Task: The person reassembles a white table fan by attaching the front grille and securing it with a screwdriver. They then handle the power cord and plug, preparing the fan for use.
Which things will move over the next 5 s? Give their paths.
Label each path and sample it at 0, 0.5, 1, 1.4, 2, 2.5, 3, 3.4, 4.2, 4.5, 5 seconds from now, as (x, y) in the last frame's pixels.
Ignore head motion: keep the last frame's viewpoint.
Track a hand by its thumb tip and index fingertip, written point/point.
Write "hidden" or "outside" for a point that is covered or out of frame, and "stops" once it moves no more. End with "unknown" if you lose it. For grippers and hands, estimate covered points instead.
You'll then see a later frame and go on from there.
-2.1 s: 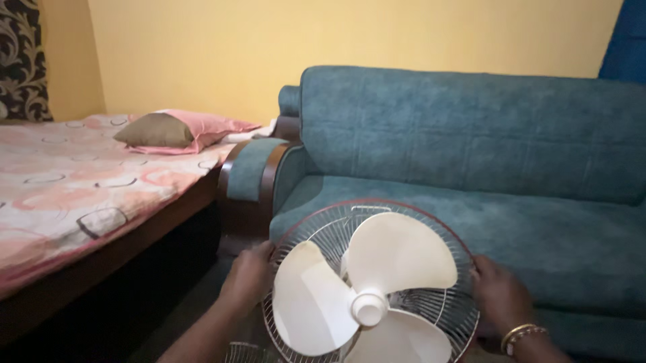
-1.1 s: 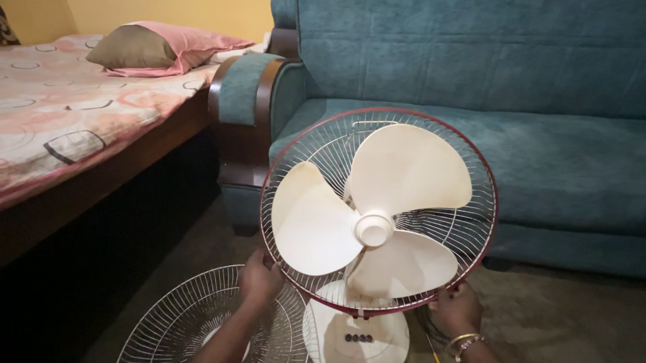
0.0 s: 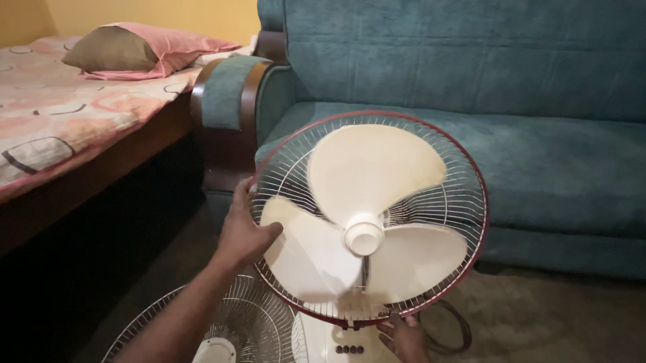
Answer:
white table fan: (363, 240) (356, 243) (353, 227) stops
white wire front grille: (212, 350) (212, 350) (212, 350) (212, 350) outside outside (328, 276) (344, 259) (328, 260) (355, 230) (364, 218)
left hand: (276, 227)/(246, 177) (274, 224)/(239, 188) (247, 250)/(221, 243) (244, 336)/(239, 336) (148, 353)/(133, 355) (123, 214)/(116, 232) (247, 164)/(233, 180) (196, 189)/(222, 207) (283, 196)/(239, 190) (273, 175)/(252, 176) (273, 169)/(243, 161)
right hand: (392, 314)/(390, 311) (393, 314)/(387, 311) (399, 317)/(397, 320) (404, 351)/(379, 347) outside/(363, 357) (346, 357)/(328, 340) (426, 309)/(431, 300) (468, 217)/(491, 179) (433, 179)/(470, 137) (461, 217)/(475, 198) (457, 195)/(465, 179)

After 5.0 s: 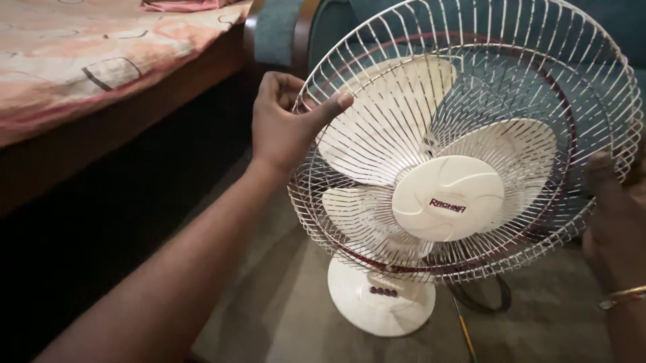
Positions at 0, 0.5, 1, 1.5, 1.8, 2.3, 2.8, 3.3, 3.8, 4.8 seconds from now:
white wire front grille: (450, 176) (442, 187) (445, 193) (445, 193) (446, 193) (441, 194) (441, 195) (435, 198) (429, 203) (426, 223)
left hand: (348, 101)/(305, 90) (339, 128)/(303, 113) (336, 138)/(303, 121) (334, 138)/(302, 119) (341, 166)/(300, 119) (345, 166)/(298, 113) (355, 174)/(294, 115) (358, 173)/(298, 102) (445, 142)/(451, 16) (440, 163)/(423, 43)
right hand: (601, 155)/(600, 135) (573, 171)/(611, 127) (579, 174)/(629, 128) (583, 173)/(639, 133) (587, 175)/(634, 137) (577, 173)/(623, 141) (581, 167)/(628, 137) (589, 167)/(603, 143) (574, 170)/(593, 146) (572, 187)/(575, 164)

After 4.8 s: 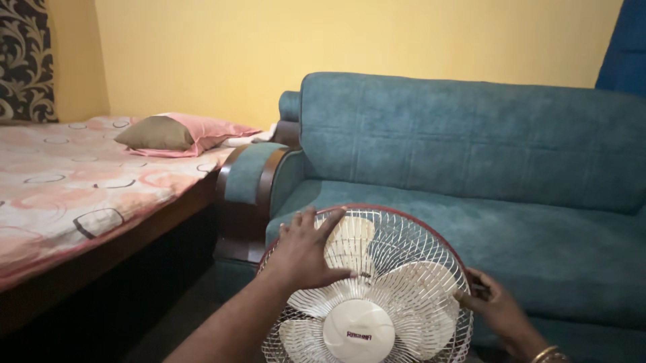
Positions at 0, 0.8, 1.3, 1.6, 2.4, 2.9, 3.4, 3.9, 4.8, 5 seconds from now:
white wire front grille: (359, 323) (356, 318) (355, 322) (356, 321) (354, 313) (356, 306) (361, 307) (362, 305) (361, 296) (363, 300)
left hand: (354, 278)/(340, 207) (343, 292)/(345, 225) (345, 294)/(345, 226) (344, 293)/(347, 222) (345, 282)/(351, 203) (347, 279)/(355, 203) (347, 280)/(355, 203) (348, 280)/(356, 202) (343, 279)/(339, 222) (331, 327)/(315, 305)
right hand: (454, 292)/(460, 274) (448, 292)/(458, 274) (446, 295)/(462, 282) (448, 300)/(460, 280) (459, 340)/(460, 327) (457, 338)/(457, 325) (443, 359)/(439, 355) outside outside outside

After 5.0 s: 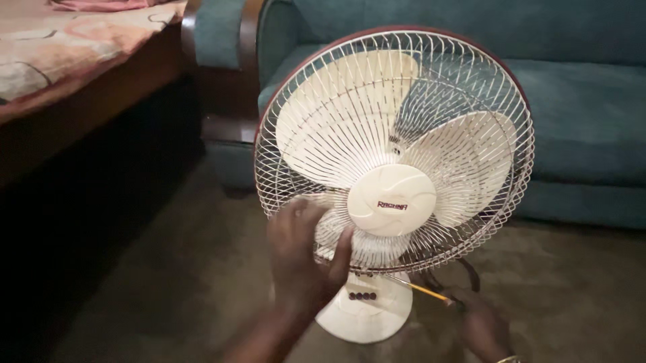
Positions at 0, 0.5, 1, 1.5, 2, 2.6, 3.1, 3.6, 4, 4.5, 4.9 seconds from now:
yellow and green screwdriver: (434, 294) (426, 292) (422, 292) (425, 291) (424, 289) (426, 281) (430, 285) (432, 279) (428, 277) (430, 277) (435, 270)
left hand: (348, 233)/(324, 208) (346, 281)/(345, 273) (350, 277)/(347, 271) (349, 275)/(347, 273) (350, 275)/(346, 272) (350, 274)/(348, 273) (350, 276)/(349, 276) (351, 274)/(349, 274) (349, 274)/(346, 273) (348, 276)/(348, 274) (357, 283)/(351, 270)
right hand: (453, 304)/(449, 295) (441, 299)/(438, 289) (436, 305)/(432, 293) (438, 301)/(433, 291) (439, 303)/(436, 289) (447, 290)/(434, 274) (444, 293)/(441, 279) (455, 282)/(456, 274) (459, 284)/(461, 274) (461, 280)/(460, 273) (464, 276)/(467, 265)

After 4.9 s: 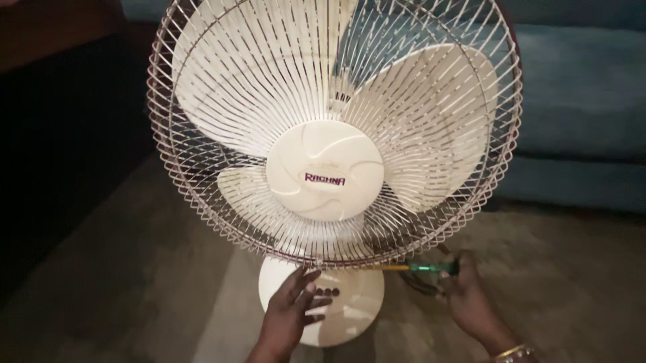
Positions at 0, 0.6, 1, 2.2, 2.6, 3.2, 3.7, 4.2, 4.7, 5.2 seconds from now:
yellow and green screwdriver: (406, 267) (411, 275) (410, 275) (410, 280) (410, 279) (410, 277) (412, 278) (410, 279) stops
left hand: (312, 284)/(309, 268) (308, 291)/(299, 271) (306, 285)/(304, 269) (303, 275)/(312, 274) (302, 274)/(312, 273) (302, 276)/(311, 272) (305, 276)/(313, 270) (305, 277)/(315, 274) (309, 280)/(318, 275) (315, 283)/(313, 269)
right hand: (441, 274)/(445, 261) (447, 276)/(448, 267) (438, 281)/(441, 265) (436, 284)/(439, 279) (436, 287)/(440, 276) (437, 277)/(435, 272) (445, 280)/(442, 271) (438, 285)/(440, 271) (431, 301)/(437, 283) (425, 297)/(433, 278)

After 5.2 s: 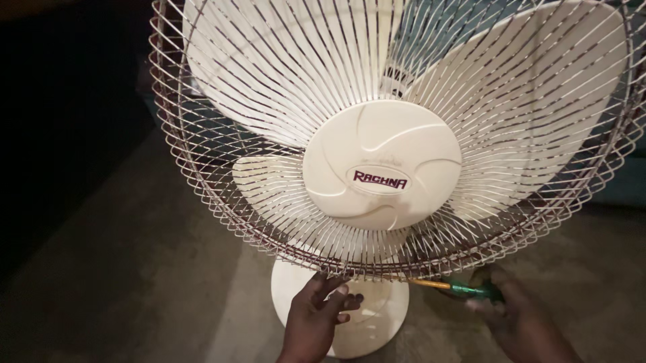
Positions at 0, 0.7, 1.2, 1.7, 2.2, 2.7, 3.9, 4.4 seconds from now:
left hand: (343, 288)/(338, 270) (342, 291)/(335, 270) (345, 291)/(337, 269) (331, 280)/(337, 277) stops

